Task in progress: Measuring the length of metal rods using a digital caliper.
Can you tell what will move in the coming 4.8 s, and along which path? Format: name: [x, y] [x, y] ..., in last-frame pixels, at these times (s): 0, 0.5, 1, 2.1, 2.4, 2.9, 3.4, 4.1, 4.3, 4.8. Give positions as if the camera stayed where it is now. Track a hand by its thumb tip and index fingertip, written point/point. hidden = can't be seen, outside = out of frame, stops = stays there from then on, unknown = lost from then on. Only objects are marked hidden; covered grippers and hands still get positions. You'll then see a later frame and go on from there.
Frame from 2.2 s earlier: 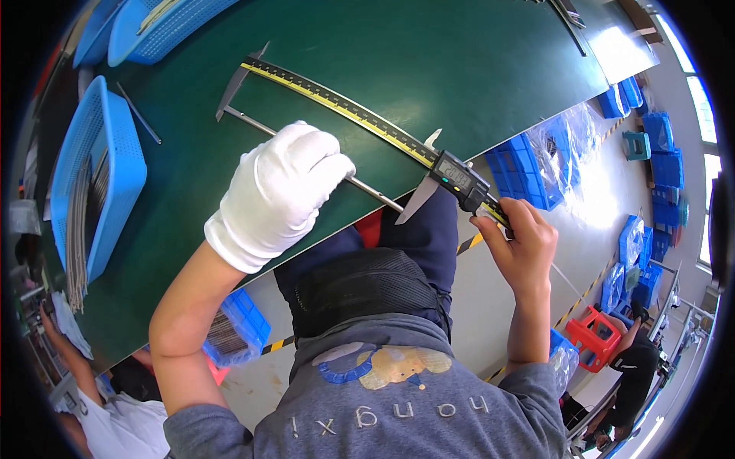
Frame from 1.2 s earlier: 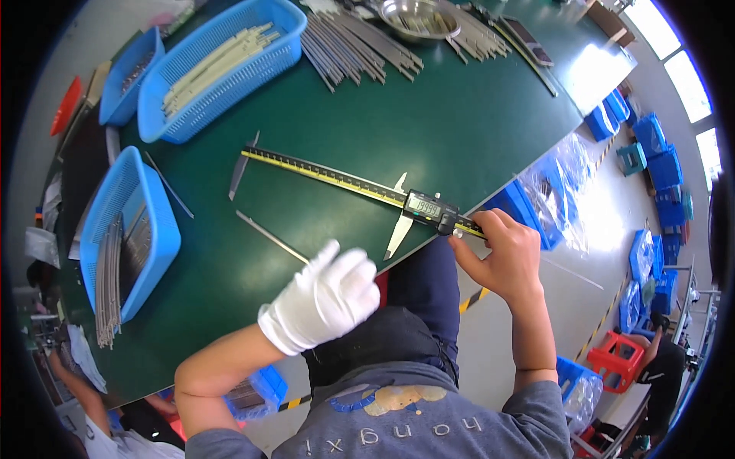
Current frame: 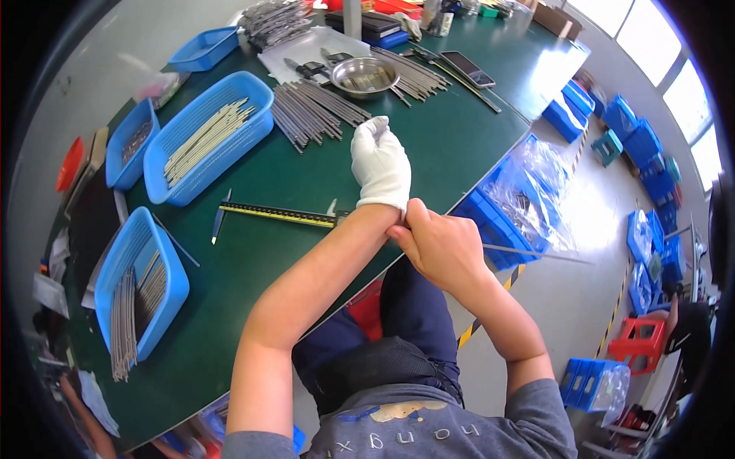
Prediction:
digital caliper: [322, 219] [314, 236] [325, 243] [360, 239] [367, 240] [366, 240] [359, 248] [353, 261] [353, 262] [359, 252]
thin metal rod: hidden hidden hidden [300, 297] [325, 284] [319, 279] [314, 285] [310, 292] [311, 291] [252, 167]
left hand: [380, 126]/[379, 118] [410, 196]/[418, 181] [218, 165]/[224, 154] [305, 311]/[312, 293] [339, 305]/[343, 291] [326, 296]/[334, 283] [309, 296]/[321, 285] [316, 302]/[319, 289] [334, 320]/[340, 292] [277, 178]/[291, 148]
right hand: [392, 229]/[412, 222] [413, 220]/[425, 226] [430, 241]/[439, 239] [447, 271]/[461, 252] [454, 278]/[468, 260] [461, 280]/[464, 260] [457, 282]/[457, 262] [442, 298]/[449, 270] [437, 301]/[448, 273] [446, 287]/[458, 270]

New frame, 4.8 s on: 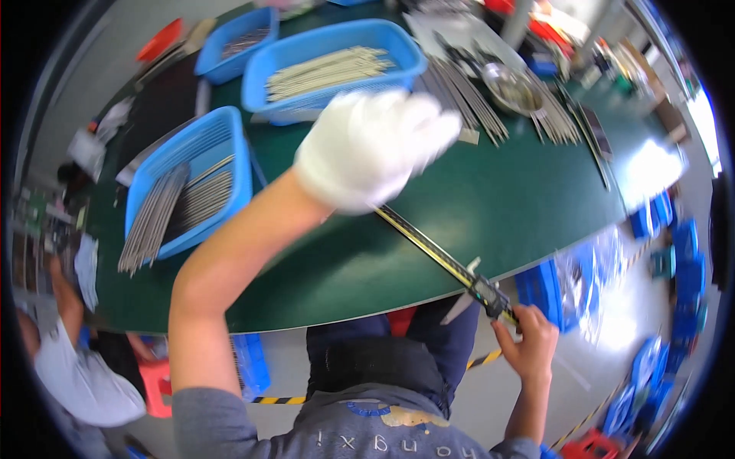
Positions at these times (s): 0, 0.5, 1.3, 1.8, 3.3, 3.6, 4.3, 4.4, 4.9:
digital caliper: [436, 252] [443, 230] [442, 244] [444, 243] [430, 253] [430, 257] [442, 245] [437, 240] [445, 234]
thin metal rod: hidden hidden [226, 135] [402, 270] [382, 270] [386, 270] [394, 270] [388, 257] hidden
left hand: [416, 149]/[447, 129] [287, 77]/[283, 75] [222, 160]/[231, 141] [391, 281]/[409, 275] [355, 268]/[384, 262] [385, 283]/[401, 272] [440, 318]/[440, 308] [456, 293]/[452, 276] [342, 64]/[337, 60]
right hand: [496, 325]/[514, 315] [511, 314]/[525, 302] [503, 316]/[519, 297] [507, 321]/[523, 301] [494, 329]/[514, 321] [490, 330]/[509, 322] [504, 326]/[523, 318] [504, 324]/[523, 314] [511, 315]/[524, 304]

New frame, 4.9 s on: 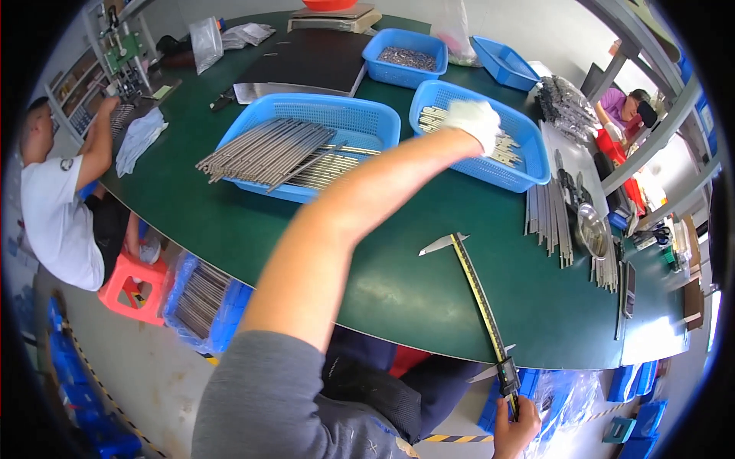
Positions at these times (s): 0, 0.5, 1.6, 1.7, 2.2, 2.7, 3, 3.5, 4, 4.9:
digital caliper: [485, 312] [494, 304] [489, 313] [488, 313] [486, 316] [484, 317] [484, 320] [474, 321] [470, 323] [465, 320]
thin metal rod: hidden hidden [452, 309] [451, 308] [450, 309] [448, 308] [450, 309] [442, 310] [441, 310] [431, 310]
left hand: [486, 135]/[482, 129] [352, 155]/[349, 147] [450, 336]/[461, 333] [448, 334]/[462, 332] [442, 328]/[458, 330] [444, 329]/[446, 326] [438, 324]/[453, 327] [431, 315]/[448, 320] [433, 318]/[450, 318] [426, 326]/[433, 322]
right hand: [502, 401]/[516, 397] [510, 388]/[519, 384] [502, 401]/[519, 392] [502, 401]/[519, 393] [496, 403]/[514, 395] [495, 407]/[511, 398] [495, 410]/[512, 399] [488, 409]/[506, 398] [479, 404]/[498, 403] [476, 399]/[495, 398]

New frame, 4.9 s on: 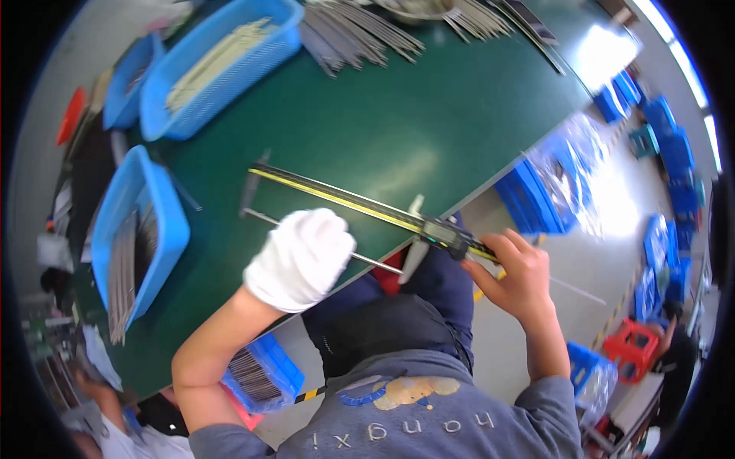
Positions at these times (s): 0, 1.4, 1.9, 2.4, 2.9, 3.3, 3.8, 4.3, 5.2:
digital caliper: [373, 209] [382, 188] [384, 195] [385, 190] [386, 189] [388, 189] [393, 193] [383, 200] [371, 215]
thin metal rod: hidden hidden [324, 256] [334, 234] [333, 235] [332, 234] [335, 236] [326, 240] [324, 246]
left hand: [337, 259]/[336, 252] [141, 229]/[136, 227] [327, 263]/[344, 244] [344, 256]/[355, 236] [349, 259]/[354, 244] [336, 253]/[351, 241] [334, 255]/[350, 242] [316, 252]/[333, 240] [320, 252]/[329, 242]
right hand: [462, 266]/[481, 248] [483, 249]/[496, 230] [481, 254]/[493, 235] [487, 253]/[498, 233] [487, 254]/[498, 232] [494, 259]/[500, 235] [494, 261]/[500, 236] [478, 265]/[494, 244] [457, 277]/[477, 248]

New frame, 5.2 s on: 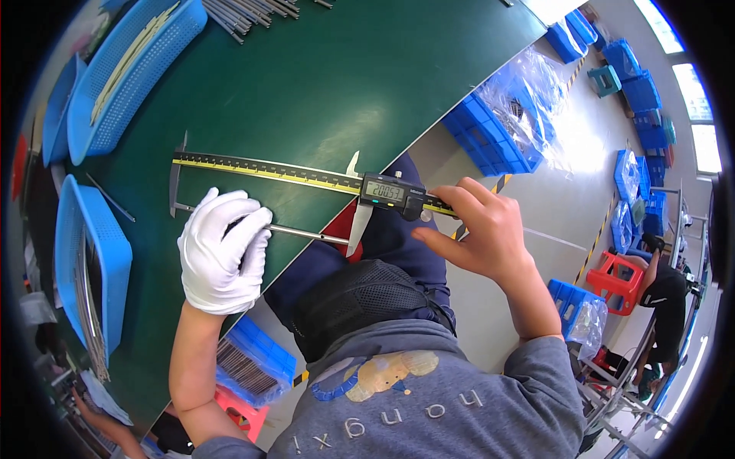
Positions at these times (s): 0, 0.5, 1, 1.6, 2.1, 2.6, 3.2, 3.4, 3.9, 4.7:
digital caliper: [312, 177] [297, 146] [281, 141] [284, 149] [296, 122] [298, 130] [318, 128] [320, 126] [325, 136] [320, 158]
thin metal rod: [262, 225] [254, 270] outside outside stops
thin metal rod: hidden hidden hidden hidden hidden [71, 238] [282, 197] [273, 190] [267, 193] [263, 208]
left hand: [262, 232]/[267, 219] [280, 281]/[288, 266] outside outside [92, 263]/[89, 260] [70, 249]/[68, 246] [303, 230]/[311, 209] [296, 219]/[303, 196] [273, 219]/[292, 190] [257, 225]/[275, 199]
right hand: [424, 232]/[441, 196] [407, 179]/[411, 130] [371, 181]/[374, 129] [382, 182]/[385, 130] [424, 149]/[418, 101] [412, 162]/[413, 109] [446, 185]/[448, 148] [449, 188]/[452, 155] [452, 201]/[454, 165] [433, 217]/[450, 195]

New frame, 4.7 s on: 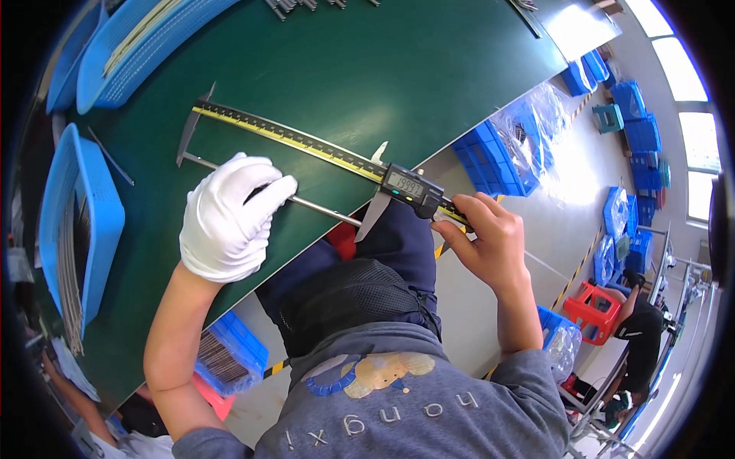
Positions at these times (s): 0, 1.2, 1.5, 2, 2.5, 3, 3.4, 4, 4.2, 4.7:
digital caliper: [333, 153] [328, 142] [328, 148] [332, 154] [329, 156] [336, 156] [347, 140] [357, 134] [355, 131] [358, 127]
thin metal rod: [273, 192] [267, 182] outside hidden hidden hidden hidden hidden hidden hidden
thin metal rod: hidden hidden hidden hidden hidden [85, 218] [188, 163] [291, 171] stops
left hand: [263, 208]/[288, 184] [285, 168]/[276, 158] outside [61, 165]/[50, 175] [83, 221]/[73, 225] [74, 217]/[71, 223] [154, 198]/[162, 166] [299, 200]/[311, 182] [299, 200]/[309, 183] [298, 199]/[305, 186]
right hand: [434, 224]/[453, 205] [437, 214]/[455, 198] [428, 212]/[445, 193] [417, 217]/[433, 197] [416, 219]/[430, 197] [423, 220]/[438, 199] [438, 212]/[449, 189] [452, 207]/[464, 184] [454, 206]/[466, 184] [458, 209]/[467, 183]

